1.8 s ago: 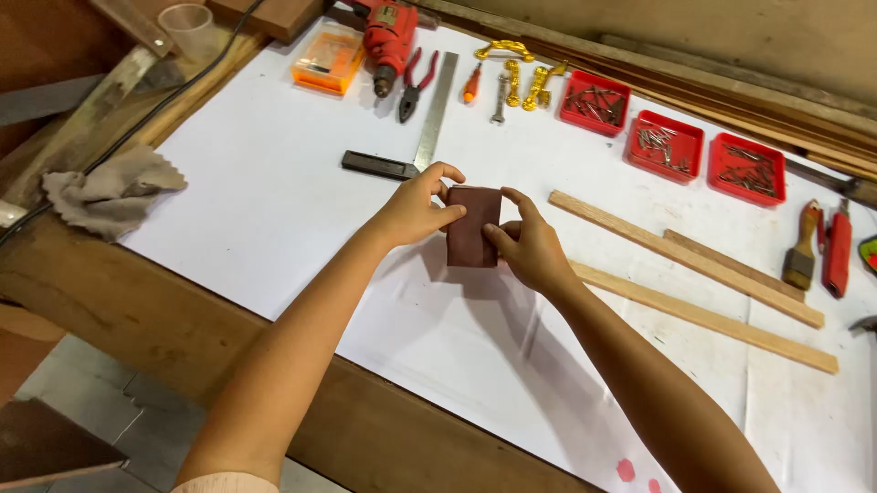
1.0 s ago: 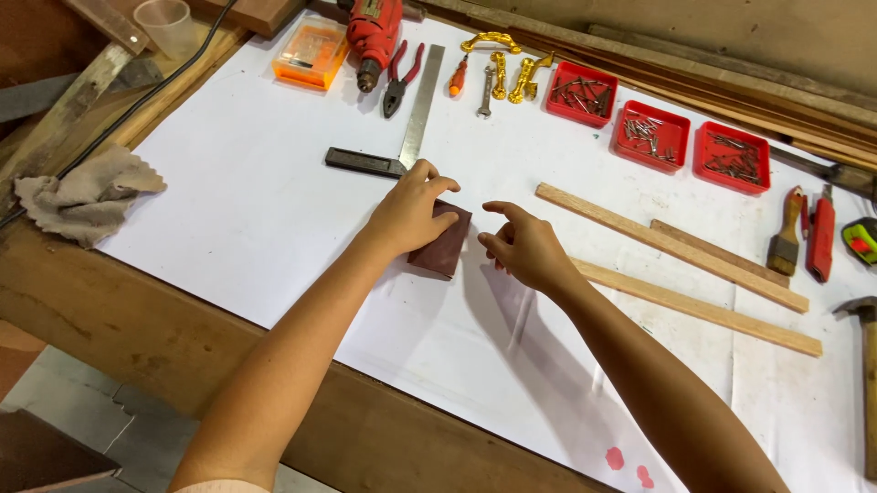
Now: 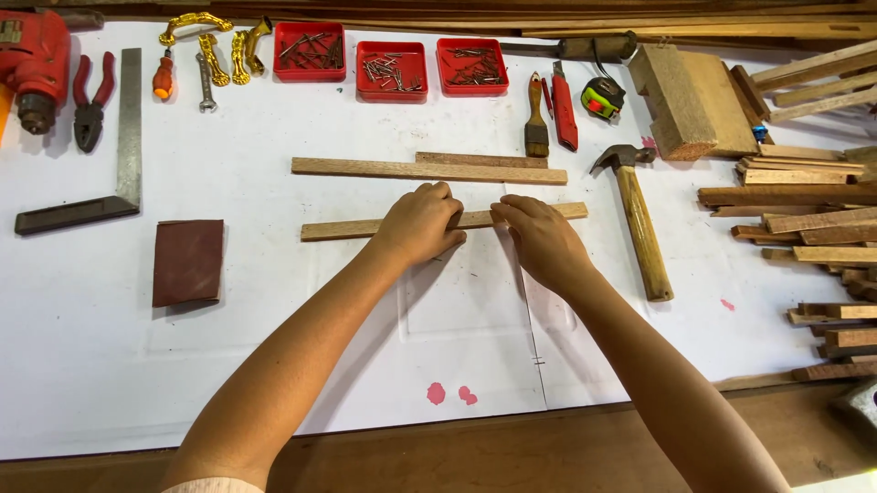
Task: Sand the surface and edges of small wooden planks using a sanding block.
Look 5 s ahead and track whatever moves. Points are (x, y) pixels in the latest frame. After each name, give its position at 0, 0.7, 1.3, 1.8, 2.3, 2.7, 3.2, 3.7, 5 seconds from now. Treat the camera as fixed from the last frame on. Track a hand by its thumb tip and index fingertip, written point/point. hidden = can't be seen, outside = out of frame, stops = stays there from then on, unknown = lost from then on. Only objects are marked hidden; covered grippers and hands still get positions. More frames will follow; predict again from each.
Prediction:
long pale wooden plank: (444, 222) (318, 205) (100, 239) (96, 230) (99, 215) (101, 218) (116, 224) stops
medium brown wooden plank: (429, 171) (429, 171) (429, 171) (429, 171) (429, 171) (429, 171) (429, 171) (429, 171) (425, 215)
left hand: (462, 241)/(447, 230) (341, 205)/(330, 198) (120, 233)/(111, 230) (107, 224)/(106, 208) (97, 213)/(96, 202) (101, 216)/(98, 203) (188, 200)/(173, 172) (389, 188)/(387, 165) (436, 222)/(426, 211)
right hand: (500, 224)/(495, 209) (386, 185)/(372, 177) (150, 206)/(137, 195) (148, 183)/(120, 186) (157, 168)/(118, 177) (160, 171)/(121, 176) (256, 188)/(220, 172) (449, 194)/(434, 169) (502, 215)/(496, 212)

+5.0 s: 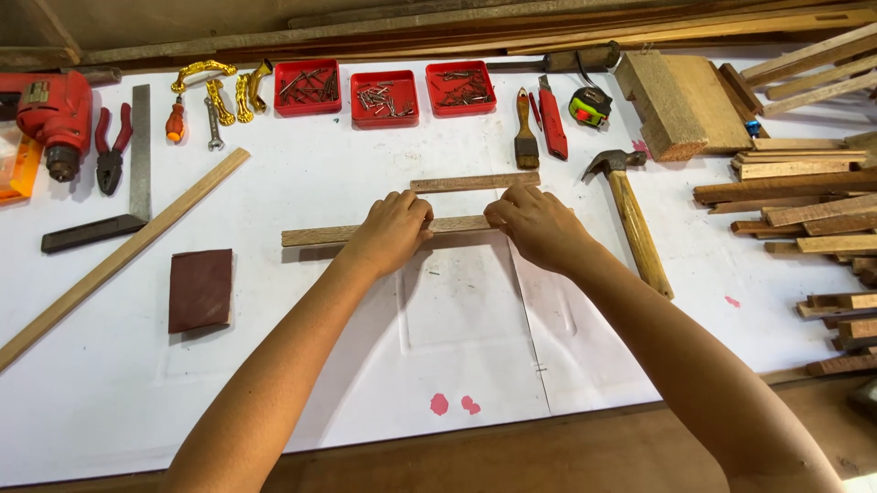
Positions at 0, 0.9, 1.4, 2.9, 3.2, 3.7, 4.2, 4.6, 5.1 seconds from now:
folded maroon sandpaper block: (200, 290) (200, 290) (197, 279) (432, 207) (513, 204) (548, 237) (549, 234) (552, 235) (552, 219)
medium brown wooden plank: (422, 229) (414, 265) (414, 265) (414, 265) (420, 261) (424, 250) (428, 244) (428, 243) (428, 224)
left hand: (434, 235)/(424, 225) (270, 262)/(264, 229) (187, 281)/(155, 266) (405, 221)/(400, 197) (481, 266)/(483, 230) (511, 238)/(510, 228) (509, 239)/(511, 227) (512, 243)/(512, 226) (504, 228)/(504, 212)
right hand: (499, 223)/(493, 221) (352, 257)/(330, 229) (196, 268)/(164, 245) (424, 199)/(419, 182) (510, 215)/(506, 193) (540, 254)/(533, 221) (539, 248)/(538, 217) (546, 251)/(542, 221) (541, 232)/(539, 207)

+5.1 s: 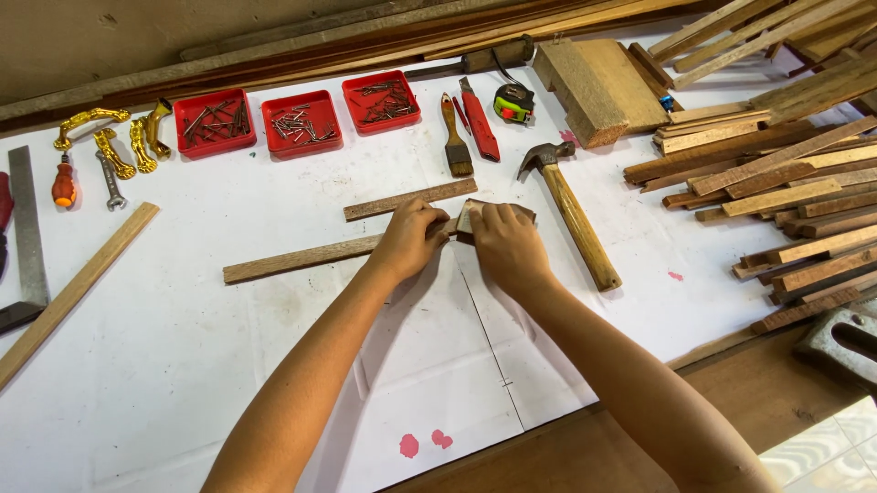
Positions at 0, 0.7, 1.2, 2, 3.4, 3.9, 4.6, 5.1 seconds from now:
folded maroon sandpaper block: (493, 220) (486, 218) (482, 222) (474, 221) (407, 231) (415, 227) (367, 245) (398, 237)
left hand: (448, 236)/(446, 220) (449, 234)/(447, 219) (441, 237)/(439, 203) (393, 252)/(395, 232) (368, 245)/(369, 233) (358, 249)/(357, 234) (320, 270)/(319, 252) (309, 272)/(312, 253)
right hand: (484, 235)/(478, 211) (471, 237)/(466, 215) (478, 243)/(462, 221) (476, 243)/(452, 224) (405, 253)/(391, 233) (416, 248)/(399, 233) (370, 261)/(345, 250) (400, 255)/(379, 240)

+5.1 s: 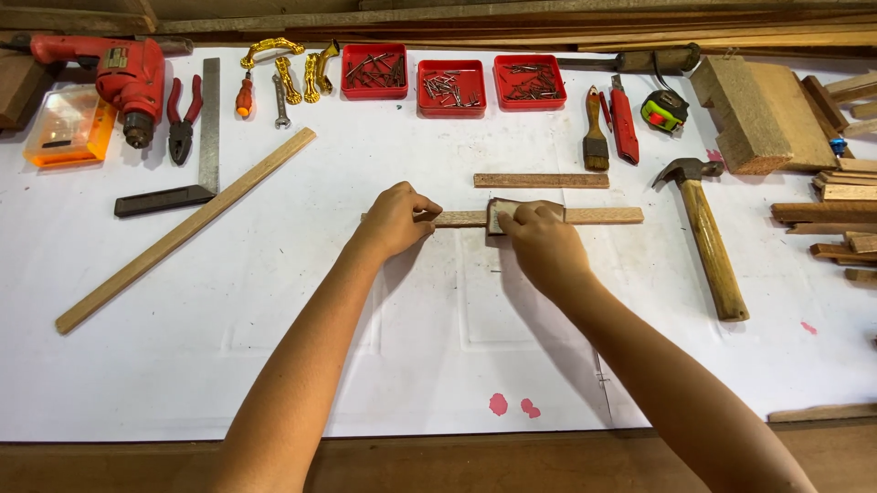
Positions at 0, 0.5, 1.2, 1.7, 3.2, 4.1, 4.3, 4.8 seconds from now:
folded maroon sandpaper block: (523, 216) (504, 218) (473, 219) (413, 218) (455, 218) (427, 220) (476, 218) (491, 216)
left hand: (432, 229)/(438, 212) (400, 230)/(410, 214) (374, 230)/(385, 214) (365, 222)/(365, 203) (383, 234)/(384, 219) (384, 232)/(382, 223) (379, 235)/(382, 225) (453, 222)/(453, 215)
right hand: (521, 235)/(504, 215) (509, 235)/(487, 219) (471, 236)/(460, 225) (413, 235)/(397, 225) (460, 237)/(437, 220) (426, 242)/(410, 222) (477, 235)/(457, 220) (492, 237)/(471, 220)

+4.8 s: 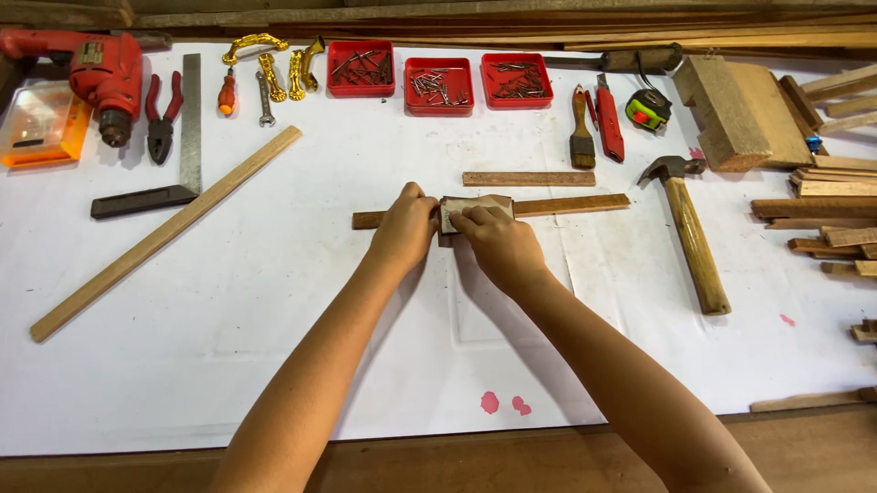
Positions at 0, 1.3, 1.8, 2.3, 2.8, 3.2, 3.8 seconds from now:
folded maroon sandpaper block: (476, 212) (535, 218) (587, 214) (610, 215) (605, 218) (639, 188) (619, 202)
left hand: (438, 219)/(437, 212) (488, 221)/(489, 212) (541, 226)/(548, 205) (555, 224)/(554, 206) stops
right hand: (477, 233)/(456, 217) (529, 235)/(515, 221) (572, 232)/(565, 220) (597, 231)/(589, 216) (586, 237)/(579, 219) (640, 204)/(620, 187) (598, 221)/(598, 207)

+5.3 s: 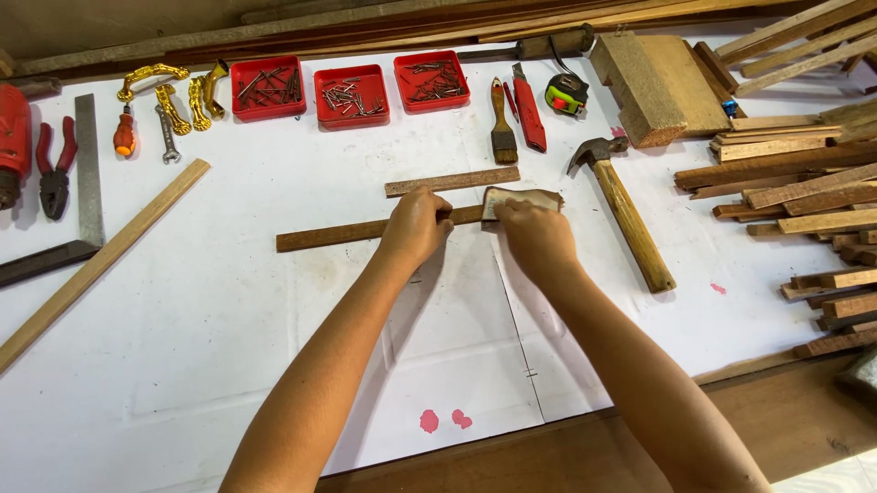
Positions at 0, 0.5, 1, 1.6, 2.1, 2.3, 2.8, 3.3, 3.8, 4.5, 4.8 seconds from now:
folded maroon sandpaper block: (521, 204) (539, 203) (516, 210) (487, 213) (464, 209) (433, 220) (435, 220) (461, 217) (428, 219) (396, 225) (372, 228)
left hand: (452, 225)/(447, 213) (452, 226)/(448, 216) (451, 227)/(446, 216) (437, 230)/(439, 209) (392, 231)/(395, 216) (393, 231)/(396, 218) (394, 229)/(396, 218) (394, 235)/(395, 224) (339, 236)/(344, 230) (319, 246)/(326, 231) (318, 245)/(326, 230)
right hand: (509, 219)/(501, 214) (534, 216)/(520, 206) (510, 224)/(499, 219) (482, 229)/(469, 217) (454, 227)/(452, 224) (411, 242)/(411, 229) (428, 238)/(413, 227) (449, 233)/(445, 231) (428, 234)/(408, 227) (399, 241)/(374, 230) (370, 247)/(350, 233)

